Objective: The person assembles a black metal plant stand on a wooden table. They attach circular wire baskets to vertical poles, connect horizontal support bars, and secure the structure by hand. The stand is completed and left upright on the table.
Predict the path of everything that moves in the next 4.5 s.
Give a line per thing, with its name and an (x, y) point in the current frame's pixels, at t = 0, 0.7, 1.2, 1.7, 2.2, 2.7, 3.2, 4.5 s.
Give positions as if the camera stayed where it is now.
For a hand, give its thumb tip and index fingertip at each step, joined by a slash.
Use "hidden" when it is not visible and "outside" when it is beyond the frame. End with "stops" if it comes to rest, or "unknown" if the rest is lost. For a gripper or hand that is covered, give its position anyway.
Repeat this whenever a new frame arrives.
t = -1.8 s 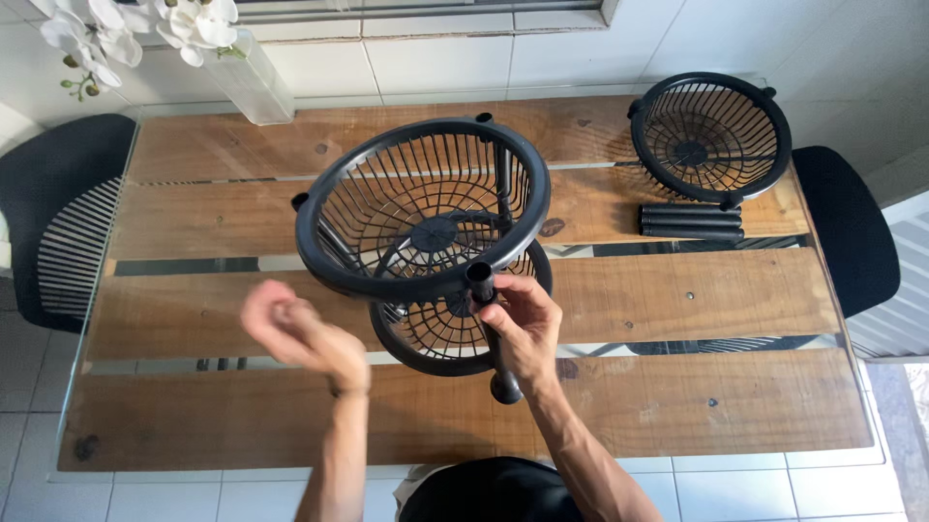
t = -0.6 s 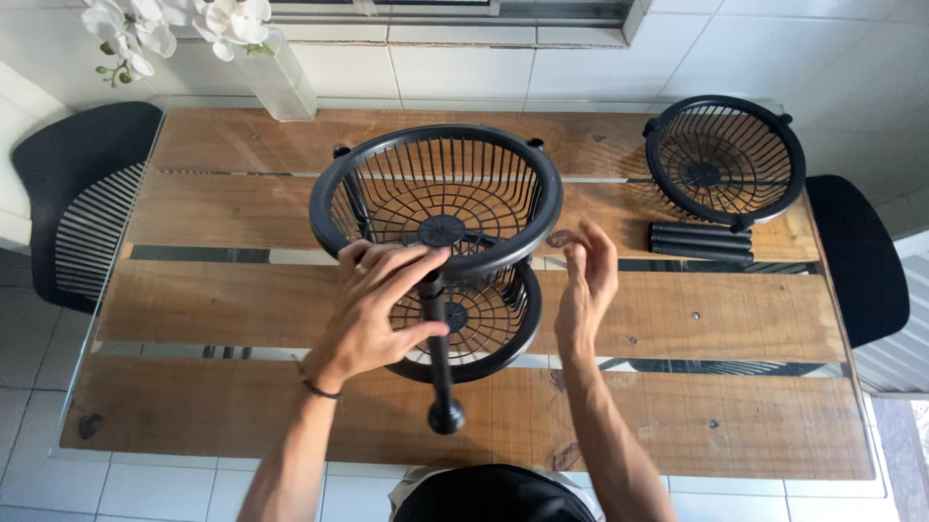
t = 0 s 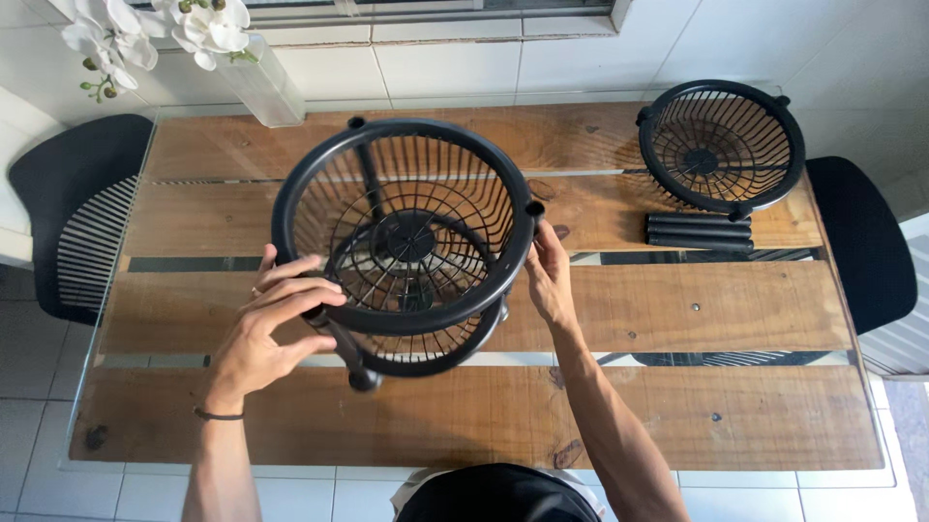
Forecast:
black two-tier basket stand: (406, 258) (395, 264) (433, 292) (435, 290) (438, 283) (449, 293) (461, 288) (403, 247)
left hand: (335, 349)/(338, 307) (470, 315)/(460, 250) (451, 328)/(436, 244) (443, 323)/(437, 252) (441, 352)/(440, 264) (461, 335)/(442, 238) (461, 364)/(455, 300) (491, 334)/(479, 305)
right hand: (525, 245)/(524, 218) (467, 291)/(479, 257) (434, 306)/(452, 271) (439, 312)/(446, 279) (499, 305)/(508, 274) (476, 267)/(460, 234) (502, 311)/(511, 258) (501, 275)/(480, 288)

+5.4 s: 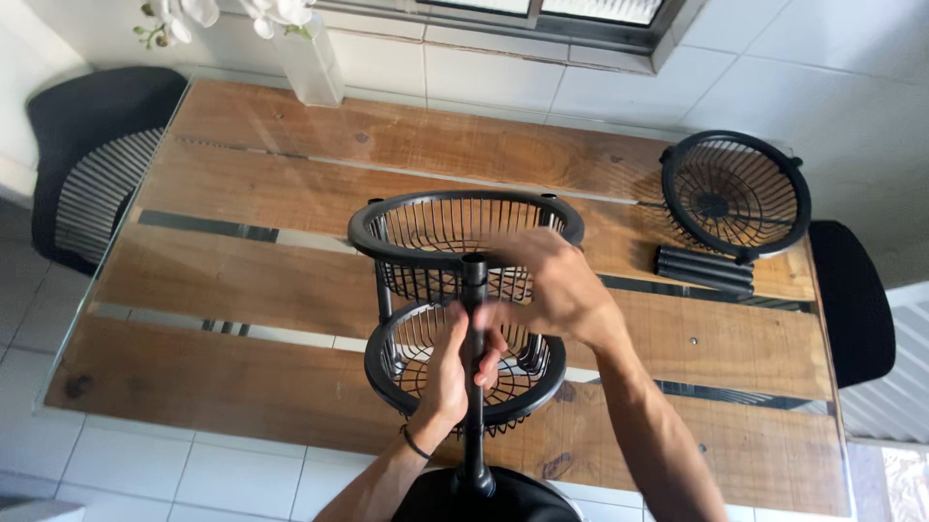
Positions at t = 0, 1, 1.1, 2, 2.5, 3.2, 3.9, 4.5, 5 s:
black two-tier basket stand: (466, 307) (461, 316) (460, 315) (488, 296) (467, 284) (486, 323) stops
left hand: (449, 316)/(482, 337) (457, 291)/(466, 354) (456, 292)/(464, 350) (374, 232)/(403, 310) (330, 219)/(314, 207) (518, 296)/(505, 244) (515, 312)/(503, 238) (518, 311)/(498, 266) (515, 308)/(492, 235)
right hand: (475, 317)/(478, 235) (471, 360)/(470, 286) (468, 358)/(469, 284) (639, 252)/(602, 266) (562, 273)/(547, 260) (506, 326)/(513, 281) (520, 280)/(500, 248) (531, 294)/(504, 270) (550, 292)/(527, 249)

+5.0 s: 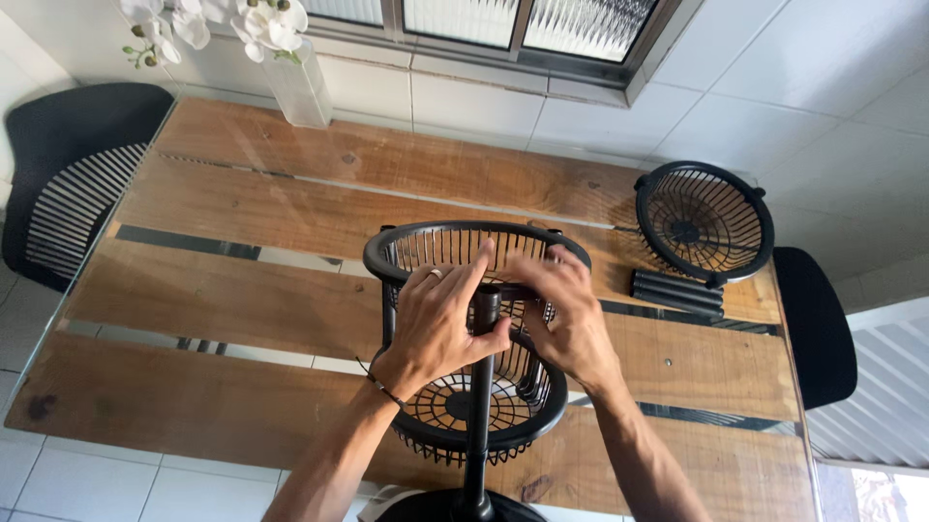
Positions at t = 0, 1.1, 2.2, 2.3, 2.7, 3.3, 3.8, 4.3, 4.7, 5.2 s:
black two-tier basket stand: (476, 336) (430, 335) (467, 363) (463, 365) (464, 363) (460, 353) (482, 264) (469, 254) (466, 257) (465, 261)
left hand: (505, 320)/(483, 249) (352, 230)/(360, 209) (490, 323)/(468, 270) (494, 324)/(471, 259) (486, 325)/(467, 272) (482, 315)/(468, 255) (466, 356)/(472, 304) (418, 264)/(380, 208) (389, 214)/(365, 198) (420, 198)/(386, 143)
right hand: (538, 304)/(517, 263) (560, 271)/(535, 292) (505, 278)/(490, 250) (498, 277)/(485, 251) (495, 289)/(482, 264) (506, 298)/(510, 253) (605, 275)/(615, 250) (560, 234)/(594, 189) (557, 217)/(574, 178) (558, 225)/(574, 186)

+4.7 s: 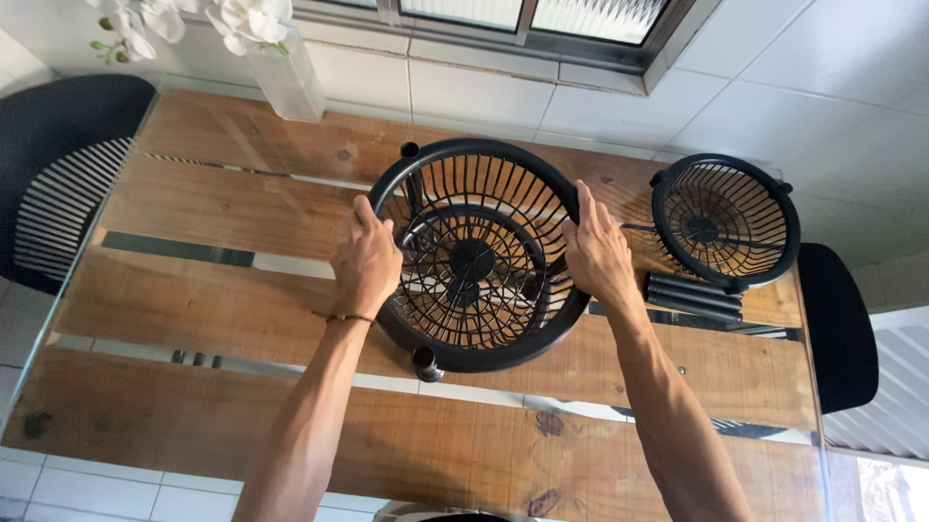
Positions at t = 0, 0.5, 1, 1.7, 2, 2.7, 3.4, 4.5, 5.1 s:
black tube pole: (694, 309) (694, 309) (694, 309) (694, 309) (694, 309) (694, 309) (694, 309) (694, 309) (673, 338)
left hand: (391, 220)/(365, 203) (423, 202)/(387, 145) (455, 178)/(433, 157) (451, 184)/(435, 173) (491, 333)/(472, 289) (504, 375)/(497, 335) (514, 383)/(514, 331) (643, 350)/(658, 304) (629, 345)/(633, 330)
right hand: (567, 222)/(585, 181) (567, 231)/(584, 189) (569, 244)/(588, 202) (574, 233)/(593, 190) (504, 301)/(505, 250) (431, 327)/(440, 321) (457, 344)/(458, 318) (691, 375)/(702, 351) (667, 353)/(674, 325)

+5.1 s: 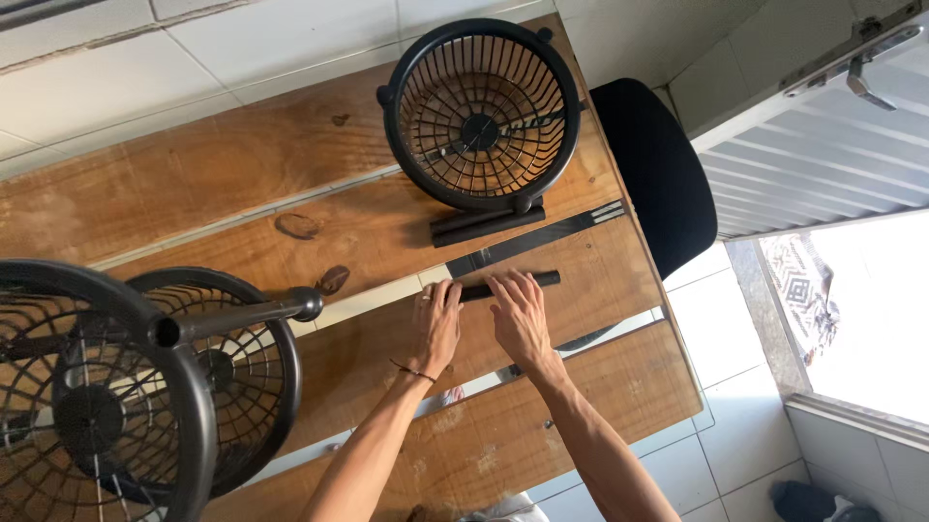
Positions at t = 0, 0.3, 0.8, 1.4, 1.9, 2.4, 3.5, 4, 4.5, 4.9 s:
black two-tier basket stand: (123, 399) (123, 399) (123, 399) (123, 399) (105, 391) (5, 485) outside outside outside outside
black tube pole: (493, 287) (468, 332) (372, 481) outside (215, 515) (223, 516) (256, 499) outside outside (296, 507)
left hand: (461, 302)/(460, 283) (452, 340)/(446, 314) (339, 513)/(330, 455) outside outside outside outside/(53, 513) outside/(48, 519) outside/(78, 521) outside/(75, 514)
right hand: (494, 306)/(489, 273) (478, 341)/(475, 314) (390, 463)/(384, 421) outside outside/(231, 504) outside/(237, 509) (288, 519)/(231, 448) (301, 520)/(176, 494) outside/(153, 498) (275, 519)/(210, 466)

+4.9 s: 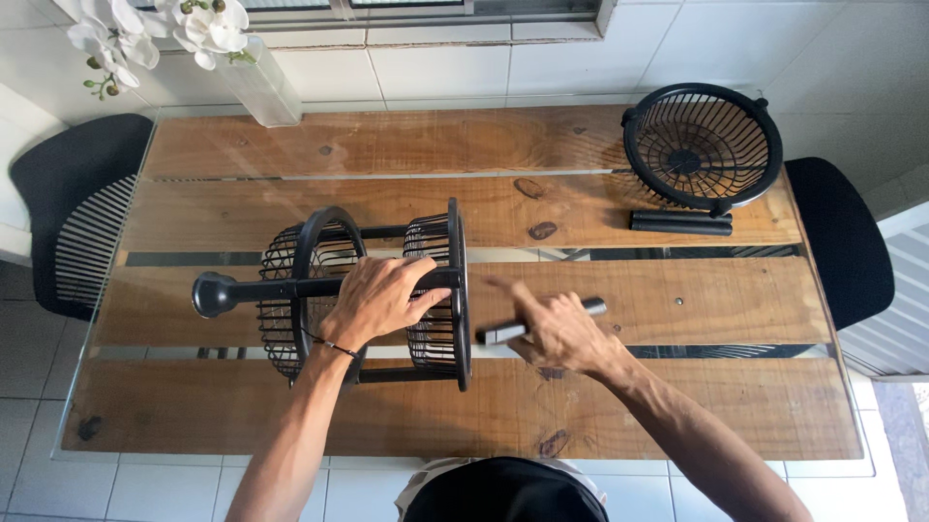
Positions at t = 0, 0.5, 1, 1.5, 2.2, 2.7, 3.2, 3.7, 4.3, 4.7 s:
black tube pole: (541, 322) (537, 296) (544, 288) (550, 282) (544, 288) (543, 286) (541, 288) (540, 286) (538, 285) (541, 261)
left hand: (446, 293)/(431, 270) (445, 301)/(434, 274) (447, 303)/(439, 276) (450, 303)/(440, 275) (450, 299)/(434, 279) (448, 301)/(439, 275) (445, 296)/(431, 275) (443, 292)/(429, 274) (438, 292)/(433, 260) (445, 267)/(447, 239)
right hand: (515, 335)/(496, 280) (505, 309)/(504, 278) (508, 305)/(497, 271) (510, 298)/(501, 266) (501, 298)/(522, 280) (491, 297)/(522, 288) (482, 291)/(524, 300) (478, 282)/(513, 302) (488, 297)/(508, 272) (506, 269)/(507, 248)

